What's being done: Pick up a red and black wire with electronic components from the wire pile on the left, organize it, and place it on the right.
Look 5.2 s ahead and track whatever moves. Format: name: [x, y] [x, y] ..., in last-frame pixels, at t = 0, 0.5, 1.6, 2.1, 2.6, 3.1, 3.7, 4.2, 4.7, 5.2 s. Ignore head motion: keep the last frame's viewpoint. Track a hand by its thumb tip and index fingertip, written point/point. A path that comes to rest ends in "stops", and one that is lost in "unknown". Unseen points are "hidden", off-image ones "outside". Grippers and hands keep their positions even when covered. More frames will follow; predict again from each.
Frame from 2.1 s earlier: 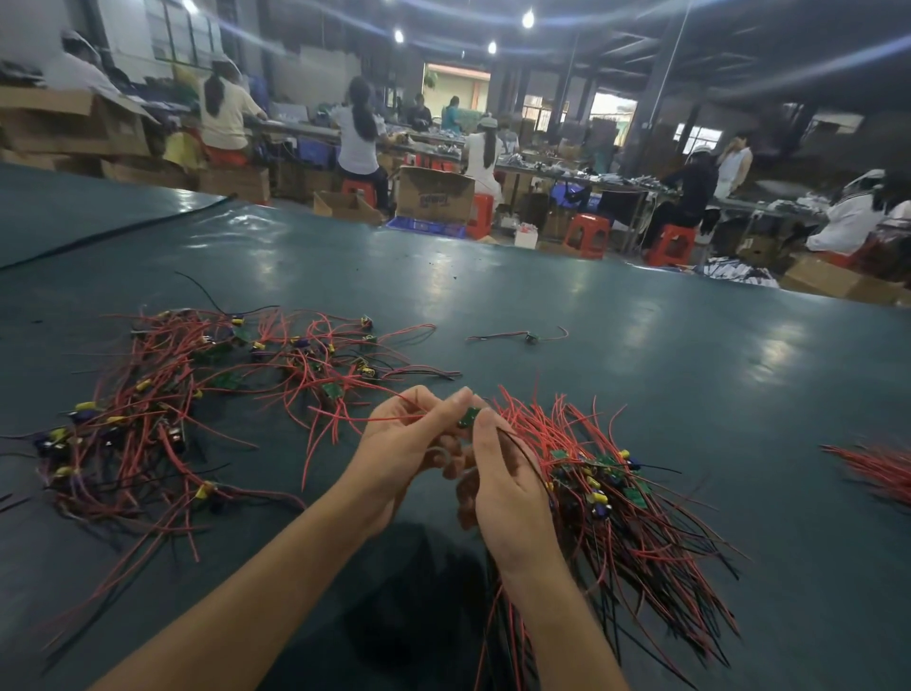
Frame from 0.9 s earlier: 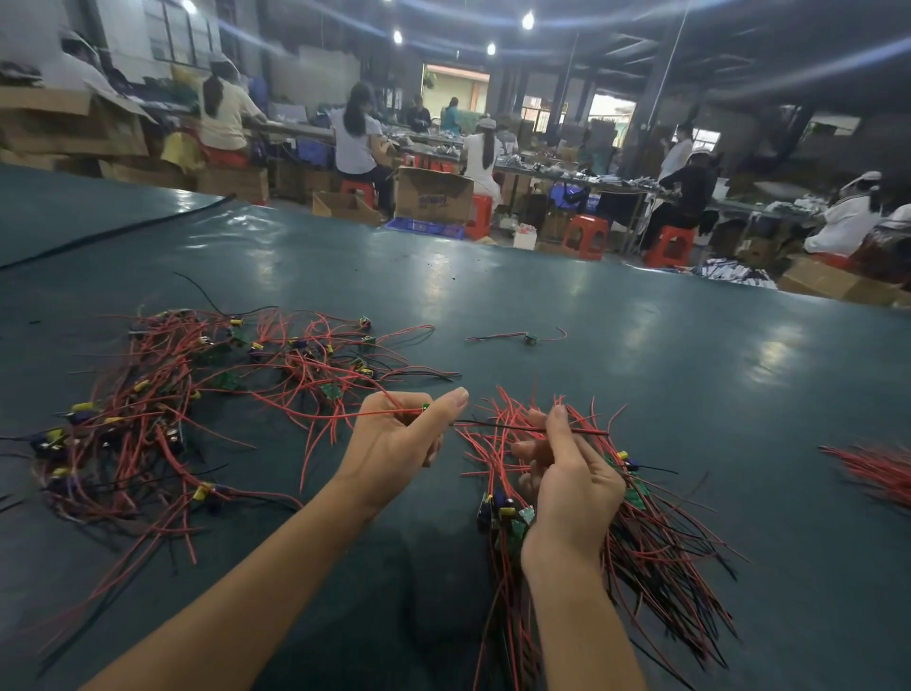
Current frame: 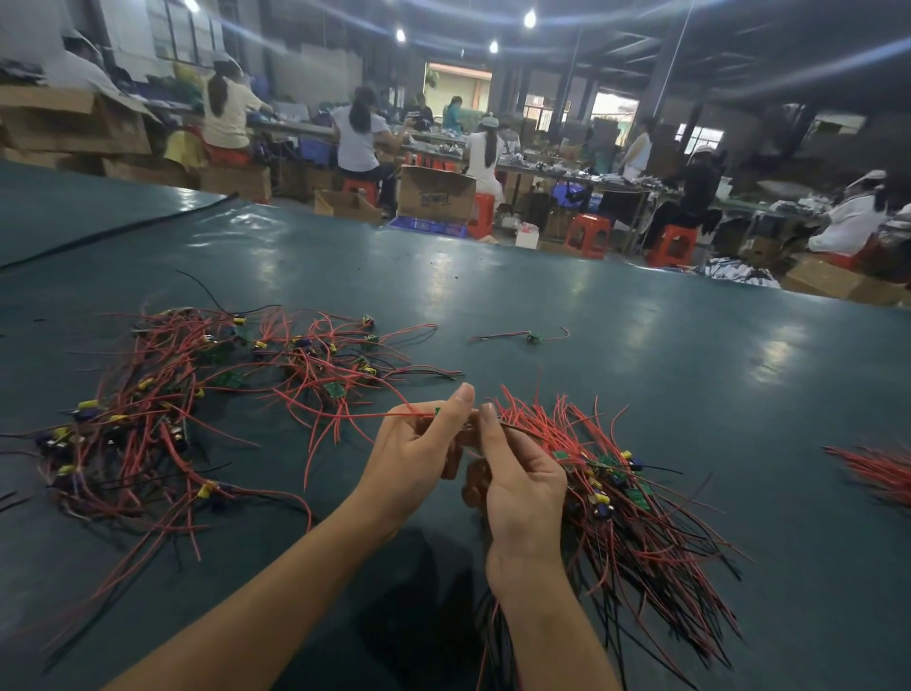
red and black wire with small circuit board: [444, 415] [430, 415] [444, 410] [478, 415] [456, 380] [491, 409] [449, 423] [449, 426] [452, 430] [444, 423]
left hand: [468, 385]/[468, 452] [472, 390]/[422, 447] [468, 382]/[481, 446] [499, 428]/[493, 402] [465, 396]/[470, 382] [489, 428]/[502, 406] [487, 398]/[463, 465] [487, 407]/[456, 460] [486, 413]/[452, 467] [484, 391]/[458, 476]
right hand: [476, 409]/[457, 417] [568, 406]/[545, 423] [474, 409]/[445, 410] [481, 413]/[498, 380] [487, 399]/[444, 450] [501, 401]/[477, 415] [475, 417]/[448, 429] [536, 407]/[526, 402] [559, 415]/[573, 384] [544, 393]/[509, 405]

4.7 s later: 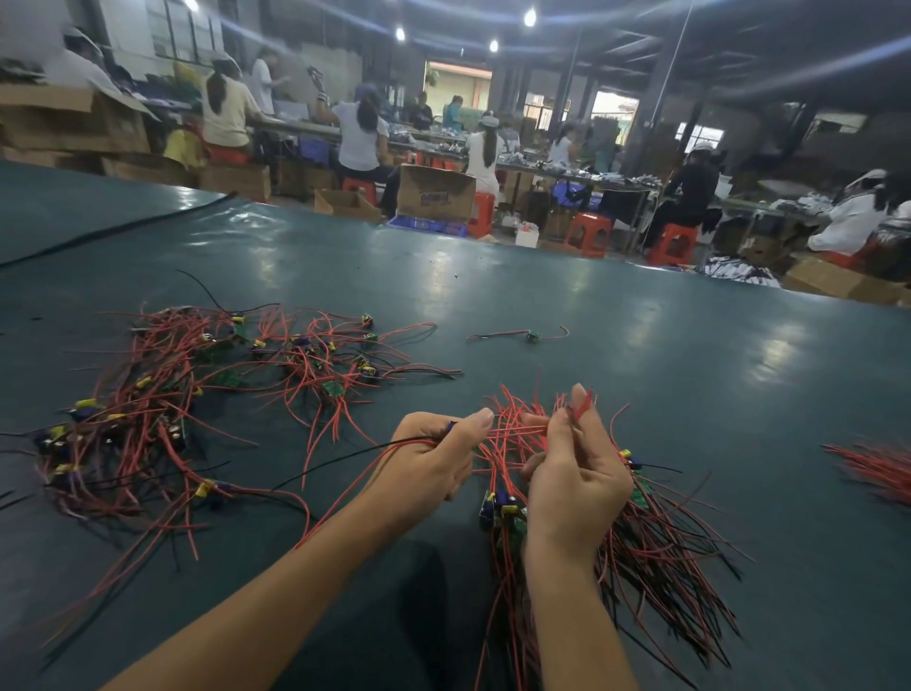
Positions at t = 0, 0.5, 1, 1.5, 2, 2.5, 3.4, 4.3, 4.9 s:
red and black wire with small circuit board: [451, 429] [443, 422] [457, 435] [444, 420] [450, 428] [505, 457] hidden hidden hidden
red and black wire with small circuit board: hidden hidden hidden hidden hidden hidden hidden [353, 341] [497, 400]
left hand: [486, 411]/[451, 465] [483, 390]/[457, 474] [494, 416]/[468, 488] [480, 404]/[446, 472] [496, 403]/[461, 477] [518, 484]/[483, 474] [355, 410]/[359, 404] [342, 341]/[346, 334] [496, 468]/[480, 443]
right hand: [559, 414]/[572, 383] [544, 391]/[508, 404] [524, 405]/[496, 410] [573, 408]/[555, 416] [573, 409]/[563, 416] [500, 419]/[486, 433] [502, 436]/[511, 421] [468, 435]/[465, 428] [487, 421]/[482, 410]

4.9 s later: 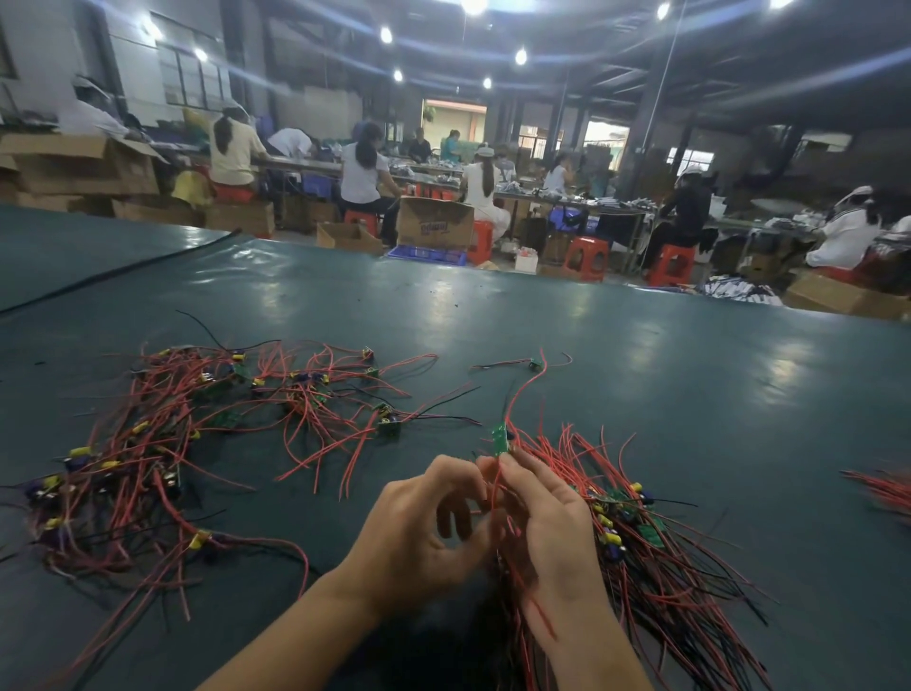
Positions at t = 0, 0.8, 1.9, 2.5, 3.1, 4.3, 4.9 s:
red and black wire with small circuit board: [500, 440] [503, 449] [455, 465] [450, 471] [442, 475] [447, 464] [456, 475]
left hand: [500, 514]/[483, 488] [339, 406]/[419, 400] [484, 458]/[487, 502] [477, 449]/[471, 503] [481, 463]/[454, 509] [481, 447]/[484, 493] [496, 470]/[463, 517]
right hand: [490, 462]/[485, 451] [509, 448]/[501, 446] [489, 449]/[468, 452] [482, 451]/[461, 462] [564, 451]/[566, 427] [477, 456]/[458, 461] [584, 457]/[581, 481]

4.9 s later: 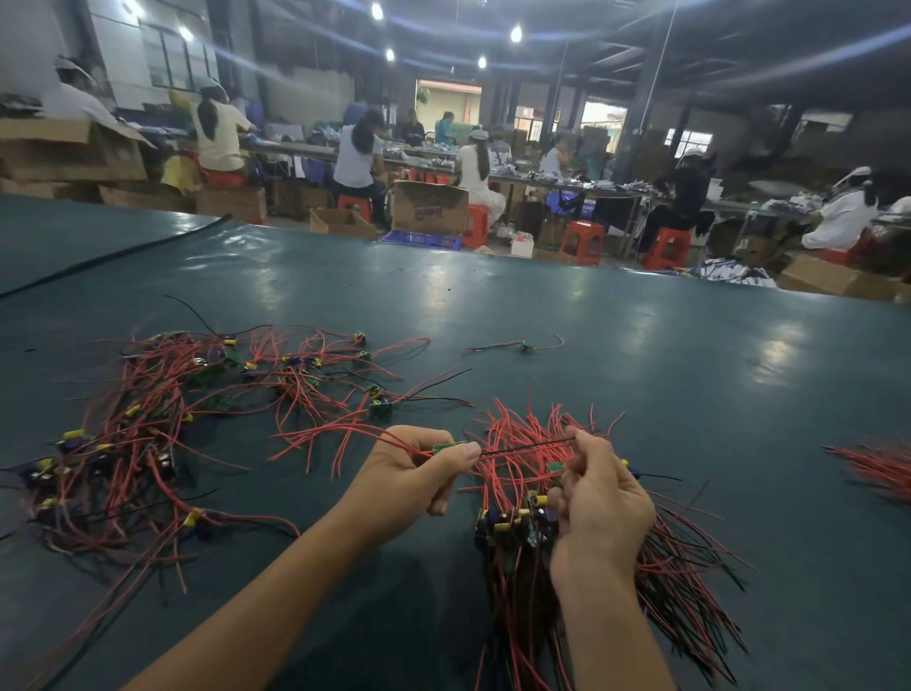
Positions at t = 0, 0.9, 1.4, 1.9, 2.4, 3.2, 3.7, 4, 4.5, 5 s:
red and black wire with small circuit board: [443, 450] [410, 404] [451, 449] [492, 447] [449, 445] [453, 453] [461, 445] [452, 450] [457, 458] [459, 446]
left hand: [481, 444]/[448, 490] [419, 387]/[442, 381] [479, 483]/[468, 413] [477, 457]/[489, 452] [474, 415]/[462, 487] [480, 441]/[448, 497] [463, 419]/[457, 488] [478, 431]/[465, 485] [488, 447]/[452, 501] [490, 436]/[481, 478]
right hand: [569, 432]/[565, 454] [618, 417]/[540, 423] [474, 430]/[444, 453] [495, 428]/[478, 440] [464, 435]/[449, 440] [564, 420]/[552, 431] [561, 414]/[549, 432] [468, 432]/[443, 452] [565, 417]/[546, 426] [481, 427]/[455, 452]

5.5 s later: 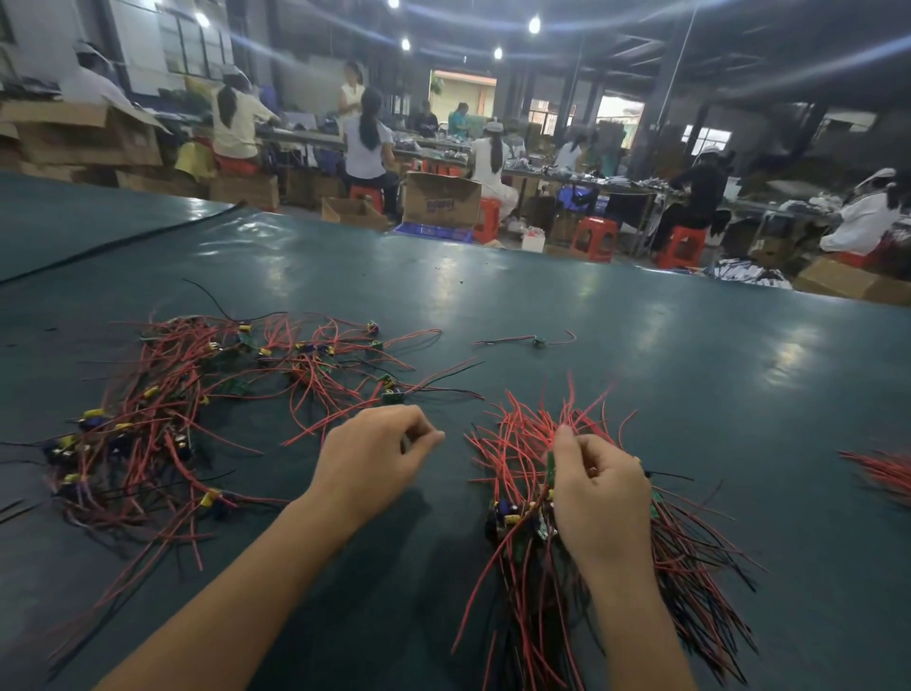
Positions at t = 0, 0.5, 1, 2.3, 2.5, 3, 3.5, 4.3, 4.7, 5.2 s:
red and black wire with small circuit board: [391, 396] [393, 397] [400, 392] [401, 429] [408, 434] [461, 386] [534, 418] [462, 434] stops
left hand: [442, 430]/[430, 440] [370, 425]/[364, 405] [362, 401]/[358, 417] [394, 432]/[391, 419] [398, 425]/[398, 423] [434, 392]/[444, 380] [499, 457]/[480, 457] [481, 406]/[463, 472] [473, 404]/[470, 467] [474, 406]/[470, 470]
right hand: [563, 427]/[567, 486] [510, 444]/[508, 447] [489, 449]/[478, 455] [483, 447]/[473, 453] [485, 446]/[475, 449] [487, 425]/[465, 439] [555, 413]/[526, 423] [510, 419]/[505, 462] [573, 415]/[564, 407] [607, 429]/[624, 390]

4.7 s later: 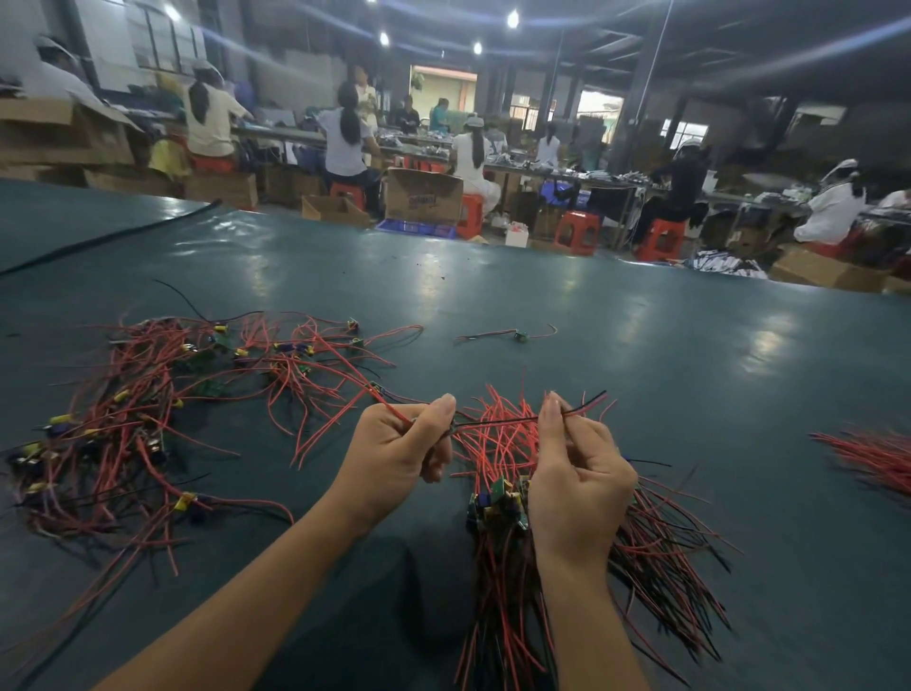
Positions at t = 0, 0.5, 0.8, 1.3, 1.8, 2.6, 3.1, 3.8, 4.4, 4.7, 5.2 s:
red and black wire with small circuit board: [431, 427] [429, 429] [422, 427] [444, 437] [445, 442] [413, 377] [432, 419] [456, 428] [443, 431] [427, 403] [507, 454]
left hand: [449, 398]/[447, 460] [450, 400]/[447, 464] [445, 397]/[451, 459] [474, 414]/[469, 470] [483, 418]/[462, 477] [399, 369]/[428, 376] [437, 389]/[460, 391] [489, 424]/[465, 477] [474, 426]/[440, 483] [454, 397]/[438, 449] [514, 499]/[485, 495]
right hand: [549, 406]/[539, 399] [582, 419]/[597, 379] [566, 404]/[566, 387] [494, 413]/[468, 436] [604, 411]/[569, 412] [556, 398]/[524, 406] [478, 410]/[453, 442] [474, 406]/[446, 439] [580, 410]/[558, 409] [548, 398]/[521, 431] [502, 413]/[489, 429]

